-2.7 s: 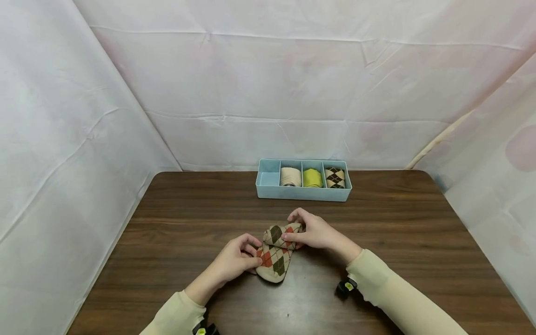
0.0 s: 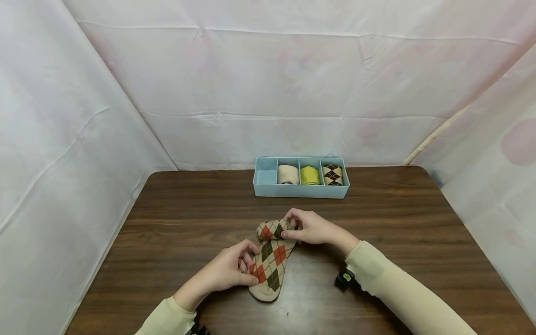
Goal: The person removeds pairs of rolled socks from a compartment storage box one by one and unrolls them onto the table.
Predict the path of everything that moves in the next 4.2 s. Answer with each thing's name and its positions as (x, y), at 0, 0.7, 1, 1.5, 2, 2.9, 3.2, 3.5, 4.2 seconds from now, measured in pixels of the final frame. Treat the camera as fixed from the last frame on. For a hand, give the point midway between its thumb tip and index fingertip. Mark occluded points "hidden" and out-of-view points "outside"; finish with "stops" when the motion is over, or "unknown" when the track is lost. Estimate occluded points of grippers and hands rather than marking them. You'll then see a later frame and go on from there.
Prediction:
left hand: (258, 270) (256, 272) (257, 275) (257, 280) (257, 281) (254, 292) stops
right hand: (282, 230) (276, 228) (274, 224) (275, 214) (276, 217) (275, 210) (275, 221) (274, 216) (274, 231)

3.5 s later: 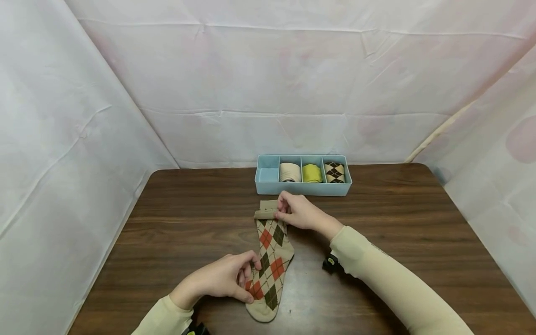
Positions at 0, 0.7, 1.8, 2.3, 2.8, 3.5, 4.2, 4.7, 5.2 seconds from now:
beige argyle sock with orange and green diamonds: (273, 259) (273, 257) (267, 255) (256, 251) (257, 253) (256, 252) (236, 248) (220, 243) (218, 243)
beige argyle sock with orange and green diamonds: hidden hidden hidden (273, 249) (263, 257) (263, 257) (263, 257) (263, 257) (254, 257)
left hand: (255, 289) (256, 288) (254, 232) (240, 229) (241, 234) (244, 270) (219, 255) (202, 255) (204, 246)
right hand: (276, 214) (276, 229) (275, 236) (272, 237) (268, 229) (256, 215) (244, 208) (232, 209) (250, 223)

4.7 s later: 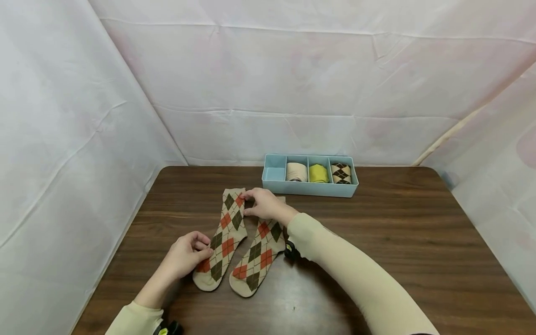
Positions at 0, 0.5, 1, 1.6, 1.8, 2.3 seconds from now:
beige argyle sock with orange and green diamonds: (226, 239) (225, 239) (220, 238) (200, 235) stops
beige argyle sock with orange and green diamonds: (264, 247) (269, 244) (264, 244) (238, 239) (230, 238) (245, 243)
left hand: (209, 250) (211, 241) (217, 241) (193, 238) (191, 237) (195, 232)
right hand: (239, 206) (256, 221) (252, 238) unknown

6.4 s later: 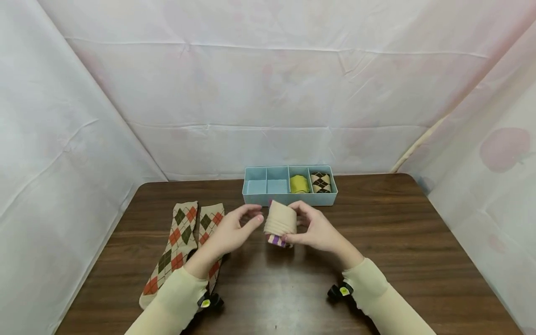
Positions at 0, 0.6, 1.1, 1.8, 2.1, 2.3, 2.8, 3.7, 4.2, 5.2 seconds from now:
cream sock with maroon toe and purple stripes: (281, 221) (272, 243) (273, 245) (273, 245) (276, 241) (277, 239) (273, 243) (278, 246) (276, 262) (276, 265)
left hand: (261, 213) (265, 229) (263, 230) (261, 233) (264, 233) (266, 235) (267, 234) (265, 243) (267, 262) (263, 287)
right hand: (283, 227) (274, 246) (279, 249) (280, 242) (282, 239) (282, 236) (274, 235) (278, 236) (279, 248) (285, 264)

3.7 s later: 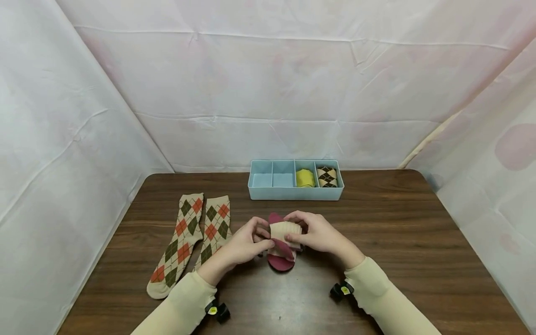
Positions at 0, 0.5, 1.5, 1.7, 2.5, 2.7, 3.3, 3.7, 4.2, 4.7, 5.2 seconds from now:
cream sock with maroon toe and purple stripes: (283, 240) (281, 256) (281, 258) (281, 257) (282, 248) (283, 248) (285, 241) stops
left hand: (270, 236) (271, 256) (267, 280) (268, 279) (267, 280) (267, 280) (266, 279) (266, 274) (263, 276) (263, 278) (271, 276)
right hand: (283, 230) (284, 242) (289, 257) (290, 250) (294, 230) (295, 227) (314, 215) (311, 211) (327, 202) (331, 208) (320, 217)

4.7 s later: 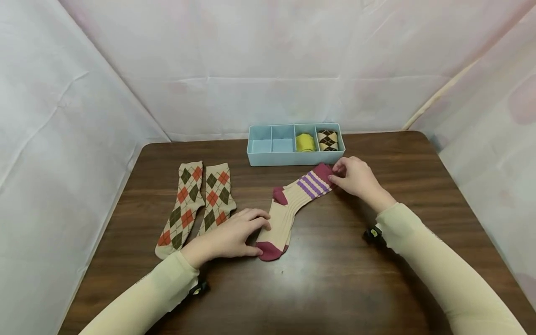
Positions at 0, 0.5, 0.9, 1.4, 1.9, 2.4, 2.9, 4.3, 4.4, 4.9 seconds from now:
cream sock with maroon toe and purple stripes: (286, 206) (286, 206) (288, 210) (287, 214) (287, 215) (288, 215) (285, 212) (250, 218) stops
left hand: (265, 243) (273, 241) (274, 245) (276, 210) (278, 209) (279, 210) (271, 209) (240, 220) (244, 222) (246, 232)
right hand: (332, 175) (320, 185) (311, 188) (306, 191) (308, 186) (314, 176) (315, 173) (269, 182) (265, 187) (265, 191)

